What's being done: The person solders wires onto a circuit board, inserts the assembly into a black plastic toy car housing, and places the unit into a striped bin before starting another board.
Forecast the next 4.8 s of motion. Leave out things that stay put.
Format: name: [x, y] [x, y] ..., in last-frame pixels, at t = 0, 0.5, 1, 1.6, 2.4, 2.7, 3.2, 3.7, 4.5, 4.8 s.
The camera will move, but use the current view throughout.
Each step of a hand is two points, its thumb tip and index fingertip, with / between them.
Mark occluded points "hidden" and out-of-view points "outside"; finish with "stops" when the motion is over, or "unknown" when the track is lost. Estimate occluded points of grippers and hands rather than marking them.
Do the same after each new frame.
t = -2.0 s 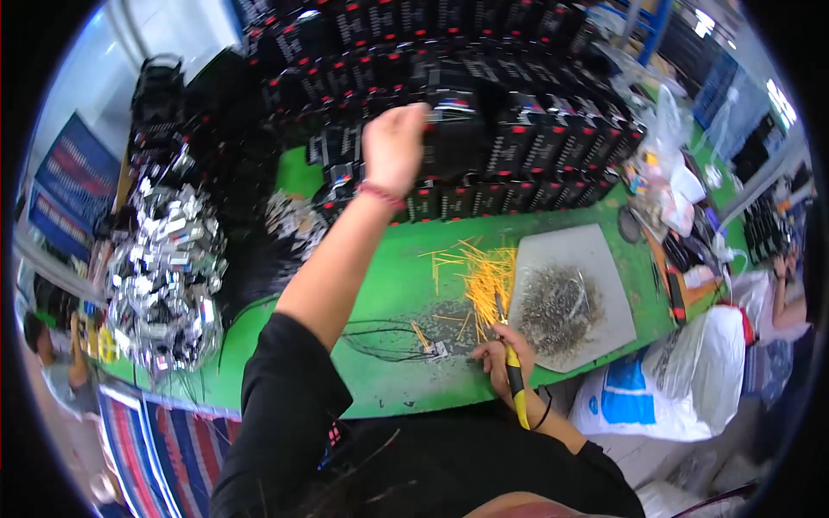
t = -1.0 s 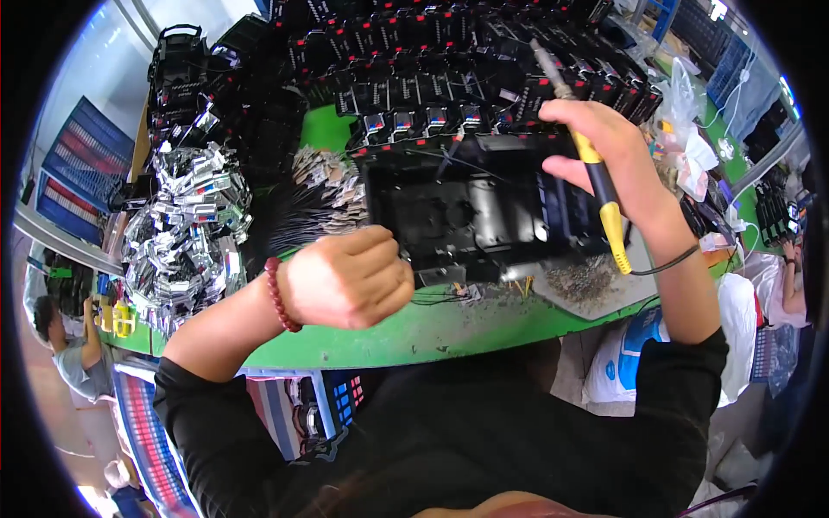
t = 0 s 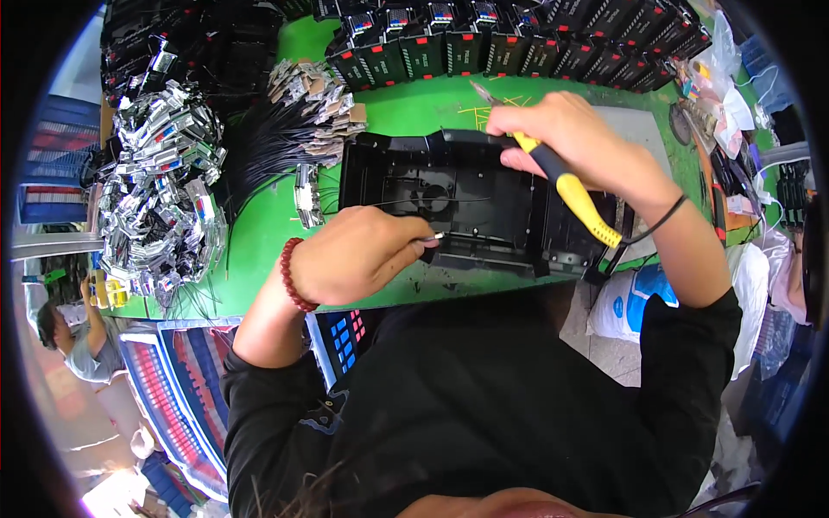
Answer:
yellow and black soldering iron: [547, 161] [512, 113] [538, 213] [546, 220] [547, 224] [551, 224] [539, 233] [531, 219] [512, 234] [513, 234]
black plastic toy car housing: [477, 205] [439, 131] [426, 153] stops
left hand: [416, 237]/[425, 227] [465, 194]/[465, 191] [478, 210]/[476, 204] [476, 209]/[474, 206] [481, 210]/[474, 208] [481, 209]/[474, 208] [479, 208]/[472, 207] [481, 212]/[475, 209] [472, 218]/[474, 211] [472, 216]/[471, 217]
right hand: [511, 157]/[509, 136] [480, 86]/[474, 85] [496, 194]/[504, 170] [505, 207]/[520, 185] [508, 213]/[521, 190] [508, 211]/[522, 185] [502, 216]/[514, 192] [494, 204]/[502, 177] [495, 230]/[489, 205] [493, 230]/[488, 199]

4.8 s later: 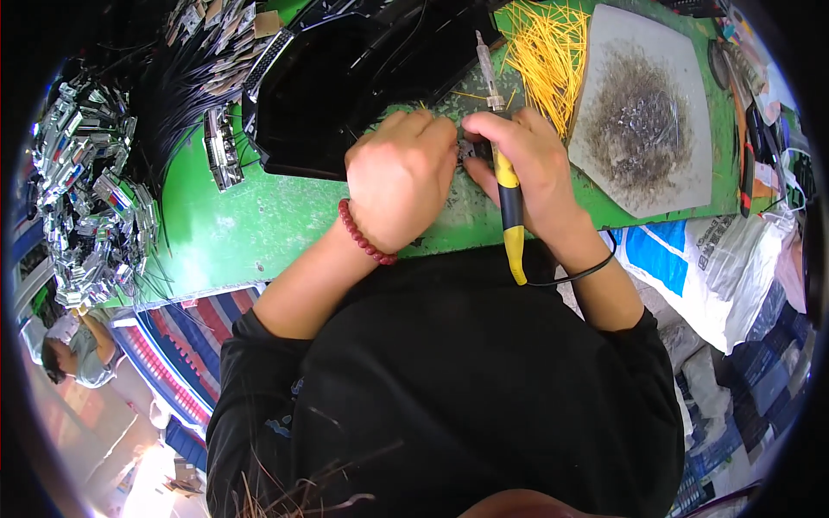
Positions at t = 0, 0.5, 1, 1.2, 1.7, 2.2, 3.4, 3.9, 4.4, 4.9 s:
yellow and black soldering iron: [505, 172] [706, 227] [700, 236] [699, 231] [606, 210] [579, 200] [578, 212] [569, 199] [507, 174] [507, 177]
right hand: [476, 163]/[468, 123] [725, 223]/[703, 174] [688, 204]/[693, 198] [687, 200]/[691, 196] [574, 188]/[585, 176] [540, 185]/[556, 168] [535, 193]/[554, 178] [519, 181]/[534, 146] [483, 165]/[471, 126] [478, 164]/[472, 126]

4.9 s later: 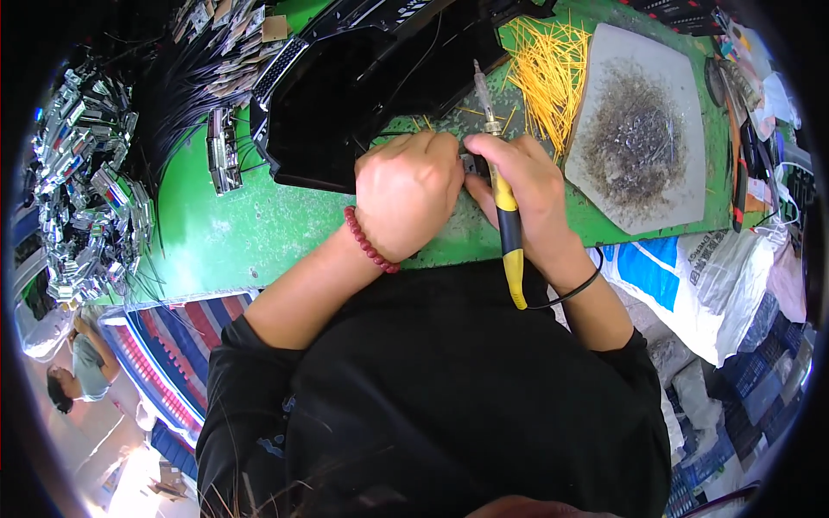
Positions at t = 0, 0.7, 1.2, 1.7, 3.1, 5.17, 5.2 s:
yellow and black soldering iron: [503, 192] [570, 230] [575, 227] [555, 213] [585, 232] [565, 232] [565, 232]
right hand: [474, 179]/[470, 140] [529, 211]/[547, 197] [538, 212]/[556, 199] [512, 186]/[522, 153] [554, 210]/[546, 173] [524, 210]/[541, 196] [523, 210]/[541, 196]

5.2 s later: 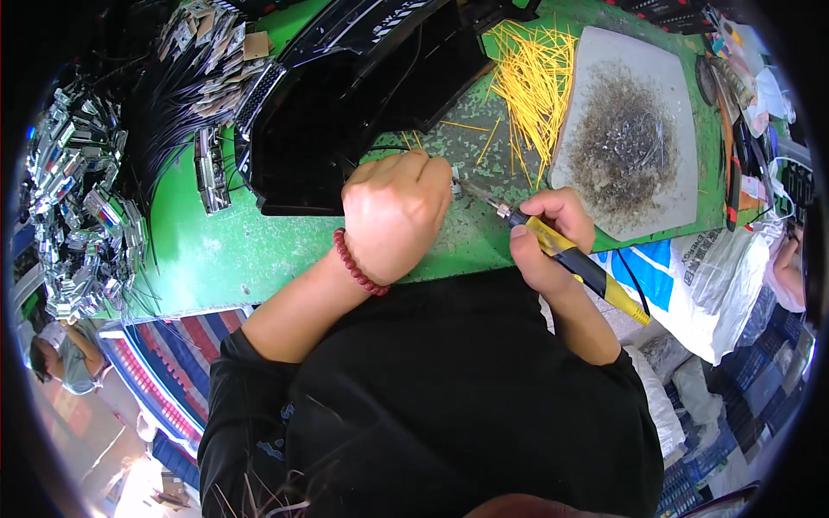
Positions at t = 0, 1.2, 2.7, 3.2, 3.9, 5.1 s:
yellow and black soldering iron: [552, 243] [659, 259] [692, 247] [664, 240] [568, 227] [576, 230]
right hand: [510, 223]/[527, 207] [631, 237]/[645, 223] [681, 219]/[687, 224] [649, 221]/[658, 215] [528, 215]/[547, 200] [539, 219]/[560, 201]

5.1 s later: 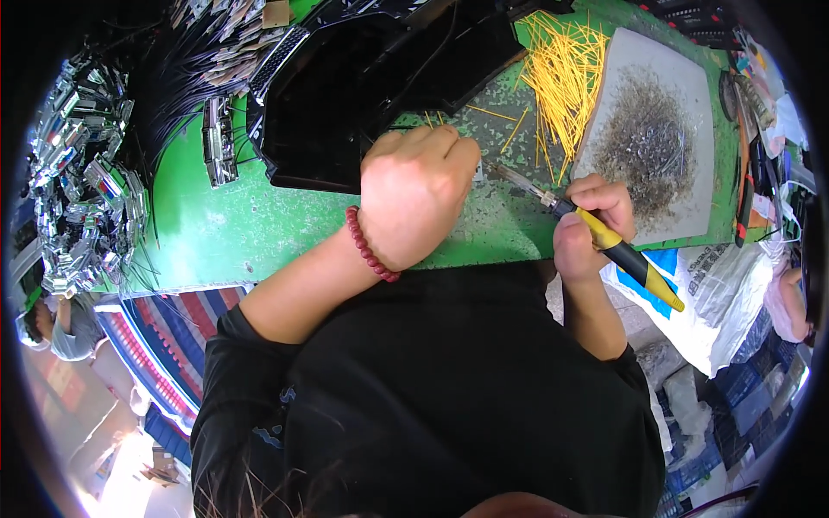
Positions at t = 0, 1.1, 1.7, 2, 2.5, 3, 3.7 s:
yellow and black soldering iron: [596, 231] [541, 196] [533, 200] [526, 202] [531, 198] [575, 199] [575, 213]
thin black wire: hidden hidden [295, 252] [298, 246] [303, 235] [309, 222] [320, 197]
left hand: [456, 163]/[455, 171] [470, 165]/[460, 161] [461, 159]/[467, 133] [441, 136]/[459, 122] [472, 177]/[483, 163] [487, 184]/[484, 169] [482, 188]/[480, 178]
right hand: [560, 215]/[581, 200] [494, 165]/[512, 138] [507, 170]/[508, 153] [507, 173]/[506, 164] [505, 169]/[502, 153] [514, 170]/[547, 140] [507, 196]/[539, 146]

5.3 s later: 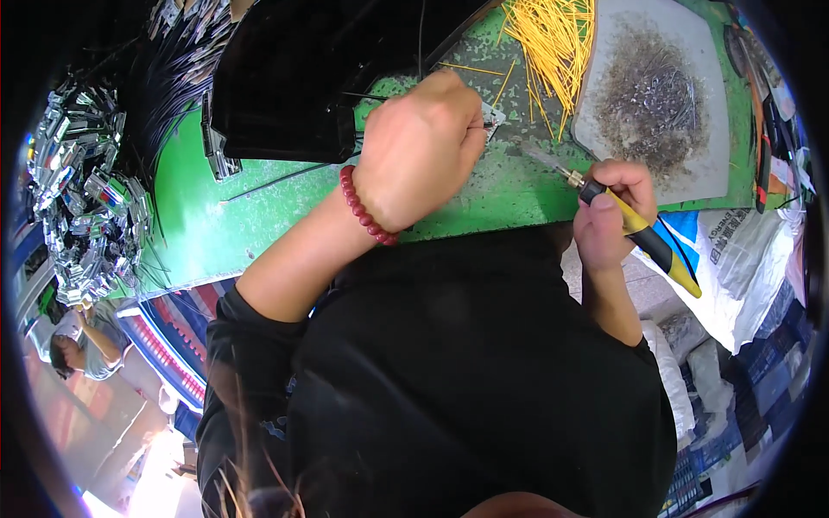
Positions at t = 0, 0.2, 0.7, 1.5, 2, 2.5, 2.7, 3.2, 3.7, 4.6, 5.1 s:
yellow and black soldering iron: [619, 214] [615, 214] [603, 213] [605, 215] [602, 211] [606, 214] [606, 215] [605, 212] [600, 207] [594, 194] [555, 152]
thin black wire: [308, 170] [308, 171] [310, 170] [311, 170] [311, 170] [314, 169] [310, 169] [306, 166] [305, 164] [302, 166] [258, 206]
left hand: [473, 126]/[465, 126] [470, 129]/[464, 127] [471, 127]/[465, 130] [471, 127]/[464, 127] [471, 125]/[464, 126] [469, 125]/[464, 126] [471, 124]/[463, 122] [472, 126]/[464, 123] [469, 128]/[462, 126] [466, 129]/[461, 123] [431, 150]/[436, 93]
right hand: [600, 194]/[598, 168] [587, 195]/[596, 179] [568, 195]/[583, 179] [568, 192]/[584, 180] [561, 192]/[575, 177] [575, 196]/[587, 181] [577, 195]/[589, 183] [572, 193]/[585, 180] [563, 188]/[576, 178] [546, 154]/[553, 124] [458, 127]/[493, 88]

